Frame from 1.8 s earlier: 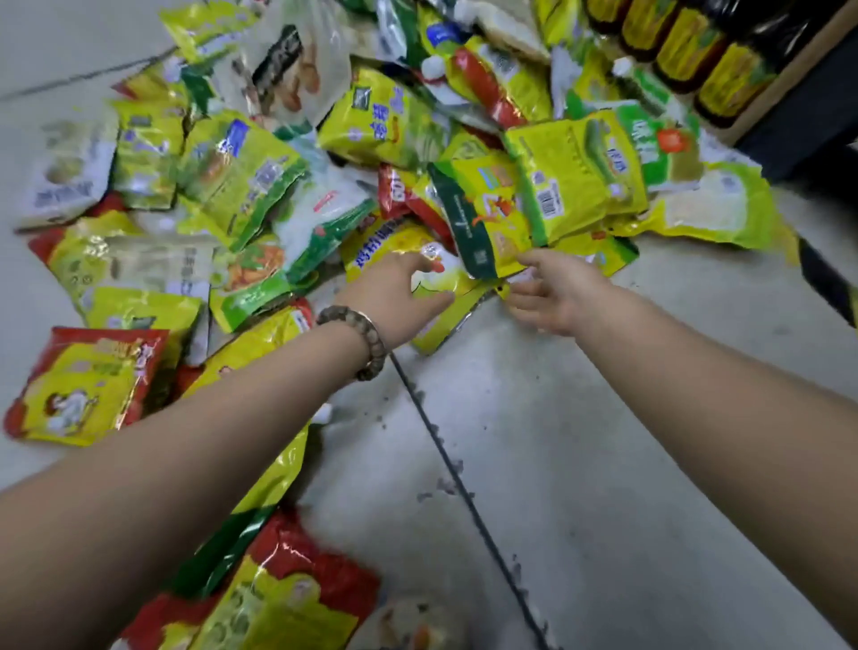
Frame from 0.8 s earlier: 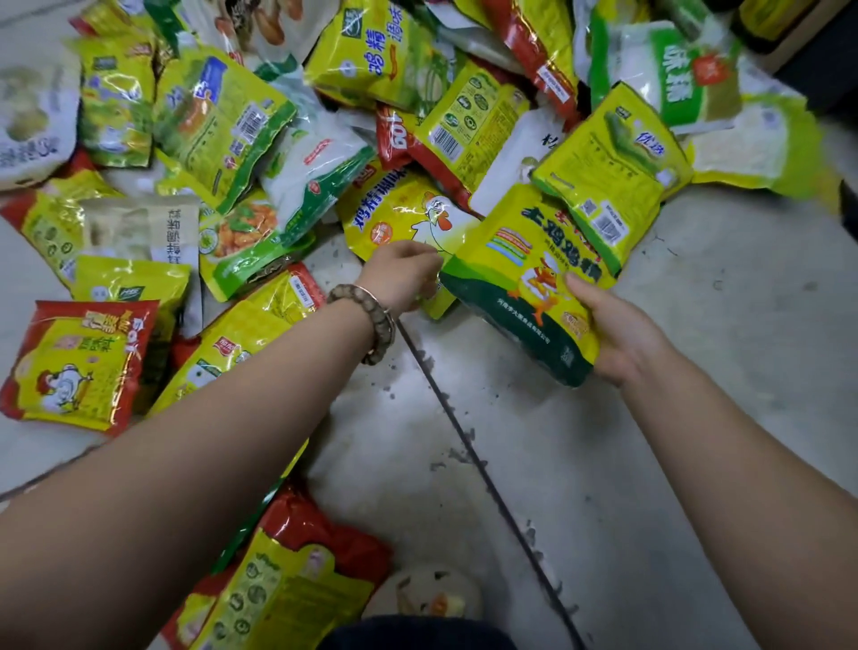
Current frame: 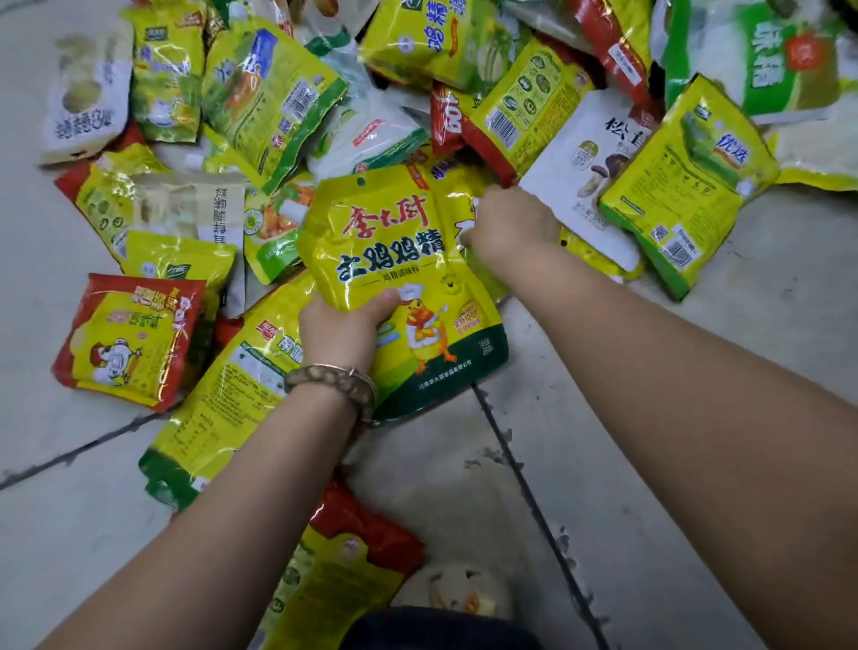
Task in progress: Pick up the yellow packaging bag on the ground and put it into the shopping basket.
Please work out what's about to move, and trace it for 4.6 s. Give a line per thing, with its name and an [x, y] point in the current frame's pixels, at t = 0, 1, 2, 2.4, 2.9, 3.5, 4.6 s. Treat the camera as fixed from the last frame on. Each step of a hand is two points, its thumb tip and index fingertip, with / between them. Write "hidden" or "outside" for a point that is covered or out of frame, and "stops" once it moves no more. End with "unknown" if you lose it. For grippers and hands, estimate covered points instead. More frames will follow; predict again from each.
yellow pouch with dark green base and chef chicken: [402, 288] [644, 266] hidden hidden hidden hidden hidden
yellow pouch with white hen drawing: [463, 208] outside hidden hidden hidden hidden hidden
yellow-green bag with blue label and barcode: [688, 181] [688, 181] [688, 181] [688, 181] [688, 181] [688, 181] [709, 170]
left hand: [397, 291]/[372, 278] [607, 282]/[606, 248] unknown
right hand: [465, 226]/[487, 206] [856, 360]/outside unknown

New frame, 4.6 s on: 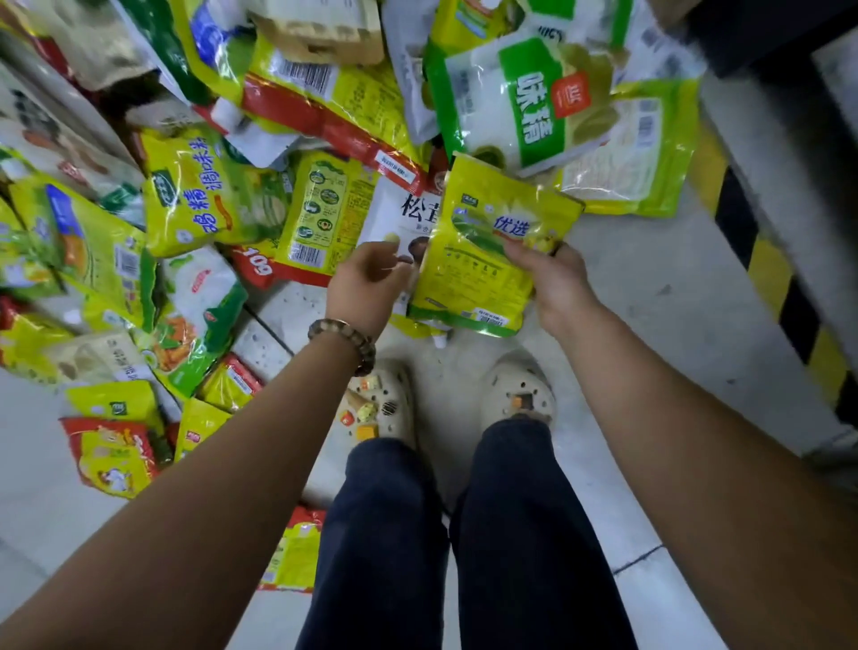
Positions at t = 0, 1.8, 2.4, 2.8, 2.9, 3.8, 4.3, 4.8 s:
yellow-green bag with blue label and barcode: [489, 248] [349, 232] [304, 153] [311, 149] [305, 152] outside outside outside
white mushroom seasoning pouch: [402, 228] [439, 302] [402, 210] [417, 206] [412, 209] hidden outside outside
green and white MSG pouch: [526, 103] [526, 103] [545, 118] [558, 127] [562, 130] outside outside outside
left hand: [410, 266]/[400, 250] [365, 248]/[364, 271] [368, 200]/[361, 196] [378, 199]/[371, 189] [376, 200]/[367, 188] outside outside outside
right hand: [499, 249]/[505, 235] [481, 272]/[480, 246] unknown

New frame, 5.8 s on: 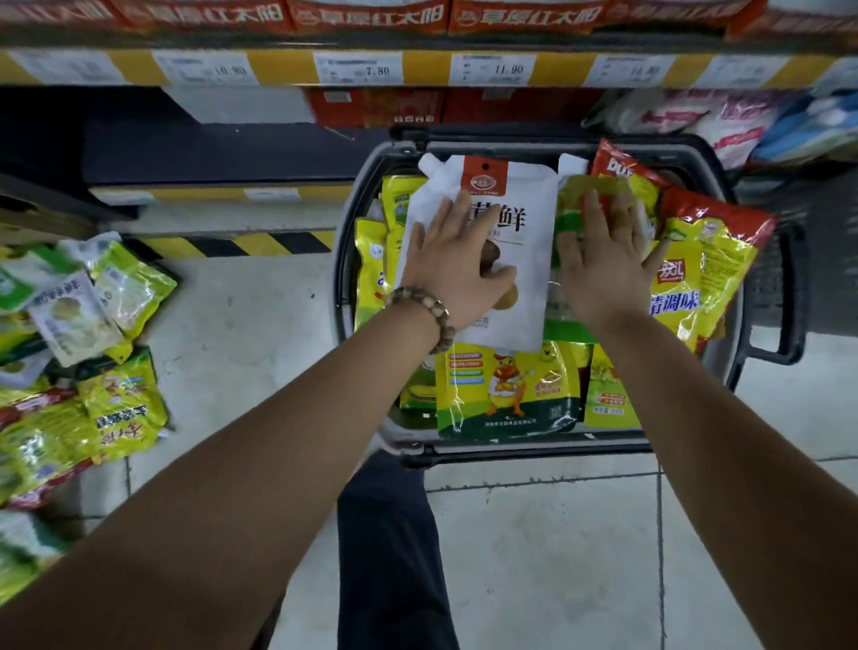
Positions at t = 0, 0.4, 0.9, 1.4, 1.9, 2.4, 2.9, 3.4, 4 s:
white mushroom seasoning pouch: [480, 252] [454, 238] stops
green and white MSG pouch: [590, 257] [481, 280] stops
white and tan seasoning bag: [74, 318] [74, 318] [74, 318] [74, 318] [72, 326] outside outside outside outside
green and white MSG pouch: [24, 275] [24, 275] [24, 275] [24, 275] [24, 275] [24, 275] [17, 290] [20, 353] [41, 386]
left hand: [510, 260]/[496, 197] [295, 326]/[286, 276] outside [5, 390]/outside [17, 375]/[20, 370] [13, 373]/[1, 375] [14, 376]/outside outside [50, 384]/[43, 384]
right hand: [566, 231]/[589, 192] [356, 277]/[370, 217] [17, 376]/[34, 345] [46, 342]/[86, 328] [76, 334]/[98, 320] [9, 301]/[10, 293] [1, 302]/outside [7, 345]/[16, 332] [126, 313]/[97, 277]

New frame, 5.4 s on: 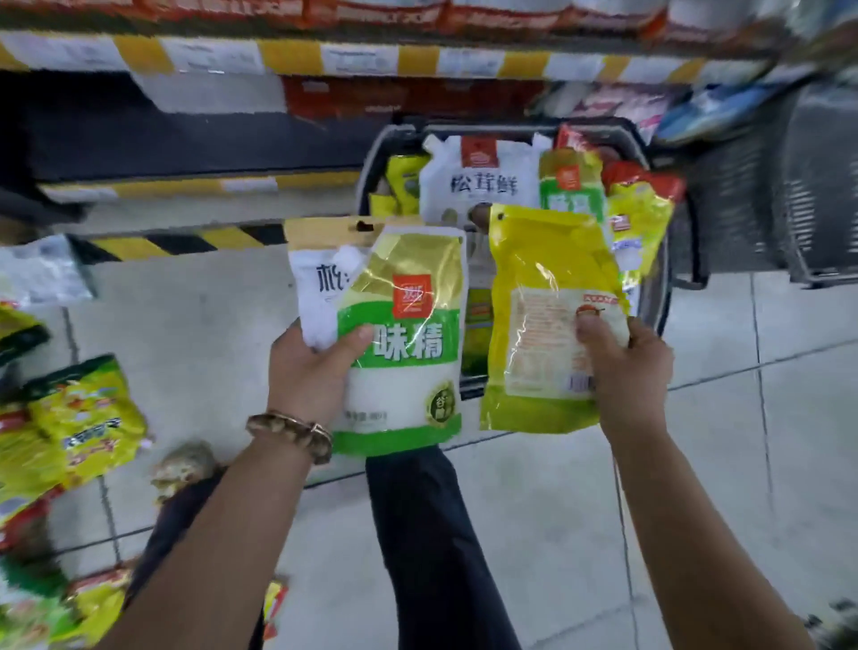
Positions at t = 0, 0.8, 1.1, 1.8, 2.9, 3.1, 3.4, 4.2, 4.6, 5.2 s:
white and tan seasoning bag: [322, 281] [507, 190] [511, 189] [529, 178] stops
green and white MSG pouch: [399, 342] [572, 245] stops
yellow pouch with white back label: [552, 322] [621, 214] [618, 214] [637, 217] stops
yellow pouch with dark green base and chef chicken: [83, 418] [83, 418] [83, 418] [83, 418] [83, 418] [74, 427] [113, 409] [12, 541] [28, 577] [9, 577]
left hand: [369, 331]/[362, 312] [577, 235]/[554, 175] [580, 233]/[555, 174] [329, 342]/[279, 315] outside [10, 537]/outside [56, 515]/[53, 502] outside [1, 578]/[0, 591] outside
right hand: [578, 313]/[585, 328] [591, 209]/[621, 178] [588, 207]/[619, 175] [388, 318]/[379, 253] [35, 480]/[20, 474] [53, 450]/[42, 446] [71, 433]/[70, 427] outside outside [9, 468]/outside

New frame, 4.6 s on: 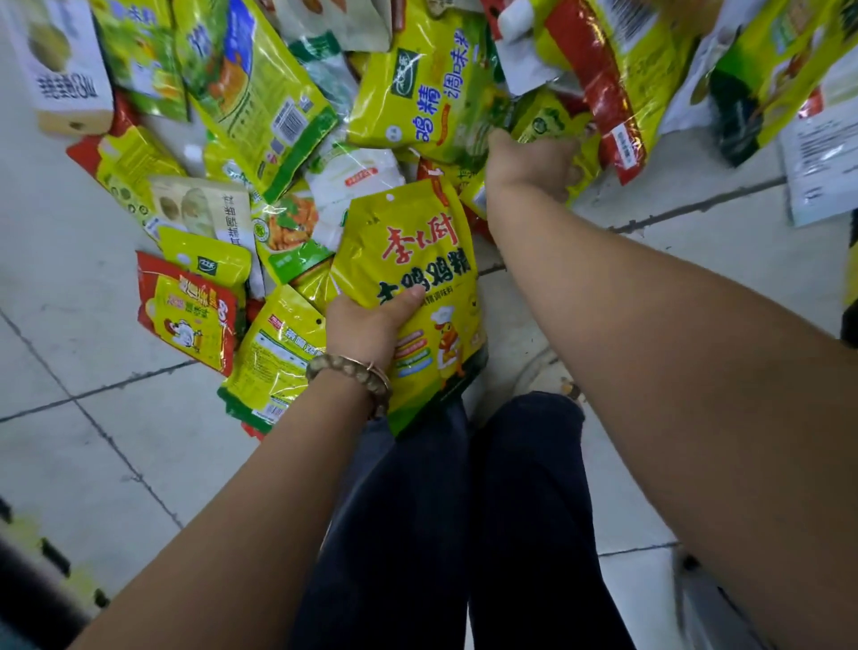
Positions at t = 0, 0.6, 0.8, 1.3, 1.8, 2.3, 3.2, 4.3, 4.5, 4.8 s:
yellow pouch with dark green base and chef chicken: [409, 298] [412, 275] [425, 268] hidden hidden hidden outside outside outside outside
red and yellow rooster spout pouch: [619, 67] [613, 252] [576, 253] [387, 265] [372, 262] [556, 302] hidden outside outside outside
yellow-green bouillon bag with blue lettering: [426, 87] [426, 87] [426, 87] [413, 83] [438, 135] [738, 265] outside outside outside outside
left hand: [422, 282]/[402, 287] [413, 268]/[404, 261] [410, 226]/[412, 245] [394, 261]/[357, 268] [379, 243]/[345, 259] [491, 297]/[462, 263] outside outside outside outside
right hand: [496, 132]/[561, 143] [625, 273]/[619, 235] [596, 269]/[586, 249] [459, 68]/[451, 26] [424, 101]/[438, 64] [807, 201]/[813, 190] outside outside outside outside

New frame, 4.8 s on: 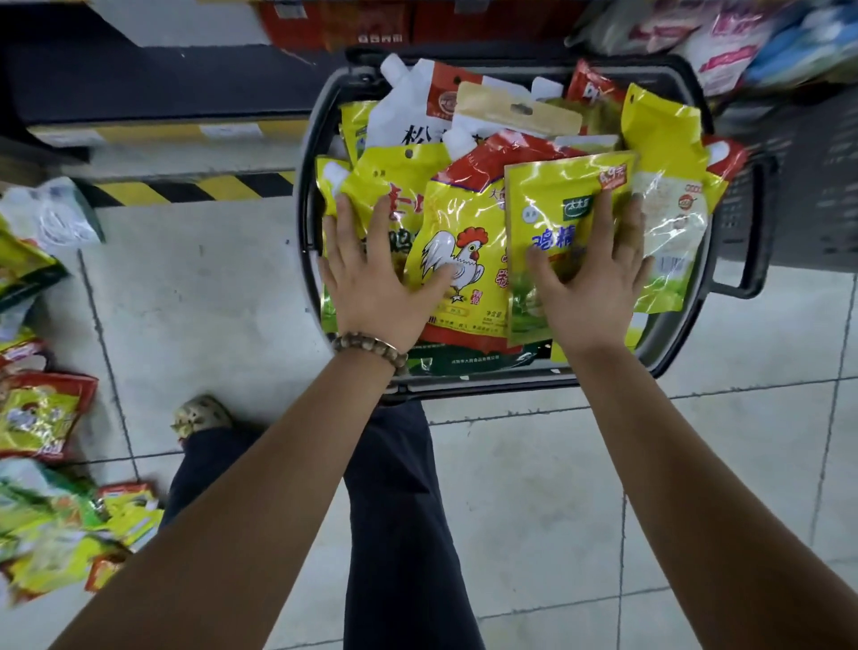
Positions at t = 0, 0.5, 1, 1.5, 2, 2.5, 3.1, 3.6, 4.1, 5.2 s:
yellow pouch with dark green base and chef chicken: [382, 208] [332, 221] hidden hidden hidden hidden hidden hidden hidden hidden
red and yellow rooster spout pouch: [469, 244] [405, 284] hidden hidden hidden hidden hidden hidden hidden hidden
yellow-green bouillon bag with blue lettering: [566, 245] [467, 279] hidden hidden hidden hidden hidden hidden hidden hidden
yellow spout pouch with green base: [151, 544] [151, 544] [151, 544] [151, 544] [151, 544] [137, 546] [156, 612] [175, 622] [184, 631] [202, 645]
small red and yellow chicken packet: [116, 580] [116, 580] [116, 580] [116, 580] [116, 580] [116, 580] [116, 580] [119, 586] [124, 611] [229, 602]
left hand: [457, 259]/[380, 195] [180, 316]/[116, 265] outside [45, 649]/outside [165, 624]/[149, 624] [176, 620]/[169, 617] [174, 615]/[165, 613] [170, 622]/[196, 614] [164, 641]/[208, 619] [221, 608]/[226, 607]
right hand: [530, 246]/[608, 189] [255, 320]/[270, 233] outside [47, 567]/[40, 545] [155, 550]/[154, 552] [161, 549]/[163, 536] [156, 601]/[157, 593] [111, 587]/[87, 568] [116, 599]/[95, 603] [220, 526]/[208, 524]

